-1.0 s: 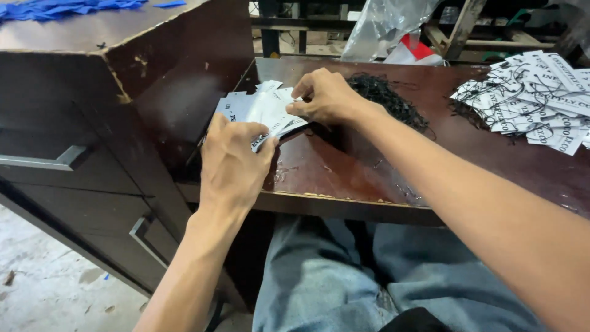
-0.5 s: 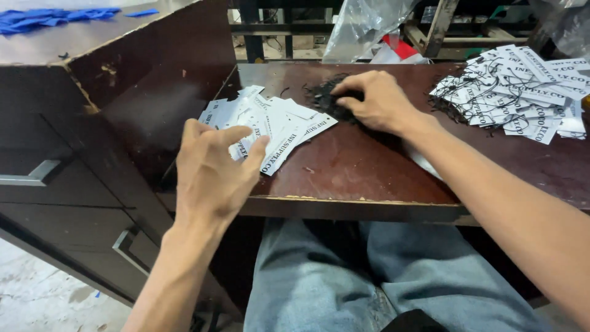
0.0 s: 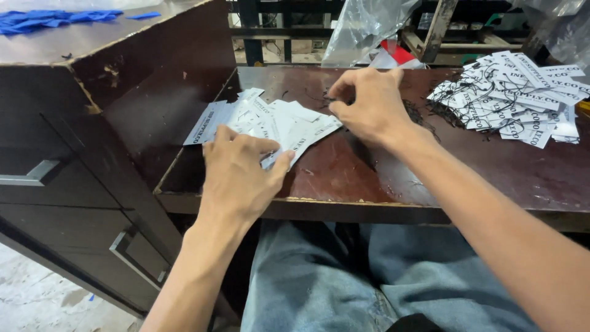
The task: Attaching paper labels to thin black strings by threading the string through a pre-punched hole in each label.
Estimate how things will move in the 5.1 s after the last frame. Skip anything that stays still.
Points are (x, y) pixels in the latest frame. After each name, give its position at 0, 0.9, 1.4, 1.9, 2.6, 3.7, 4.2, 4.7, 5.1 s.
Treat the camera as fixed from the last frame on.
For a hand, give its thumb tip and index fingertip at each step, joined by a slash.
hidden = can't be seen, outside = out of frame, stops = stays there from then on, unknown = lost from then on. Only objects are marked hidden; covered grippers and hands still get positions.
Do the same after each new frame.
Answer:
pile of white paper labels without strings: (265, 127) (263, 127) (259, 132) (253, 132) (255, 126) (247, 118) (246, 116) (243, 115) (240, 115)
bundle of black strings: (378, 107) (371, 100) (371, 100) (371, 100) (371, 100) (358, 103) (353, 102) (360, 102) (351, 103)
left hand: (292, 154)/(279, 147) (291, 152)/(280, 151) (270, 147)/(245, 138) (253, 142)/(236, 130) (263, 137)/(239, 120) (285, 132)/(285, 121) (267, 136)/(273, 116) (285, 131)/(281, 122) (274, 131)/(273, 117)
right hand: (330, 102)/(329, 101) (279, 123)/(280, 110) (298, 122)/(304, 112) (291, 115)/(288, 105) (270, 84)/(269, 84) (335, 108)/(338, 86) (299, 115)/(304, 104) (294, 106)/(308, 94) (348, 90)/(351, 70)

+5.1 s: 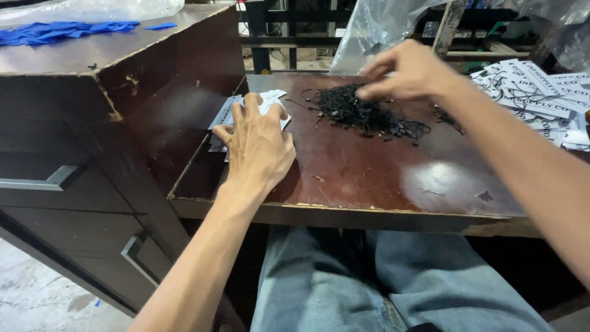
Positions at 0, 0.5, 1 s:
bundle of black strings: (360, 110) (359, 97) (363, 89)
left hand: (284, 136)/(282, 123) (353, 112)/(346, 99) (351, 109)/(350, 105)
right hand: (357, 97)/(359, 78) (375, 100)/(369, 83) (368, 107)/(366, 102)

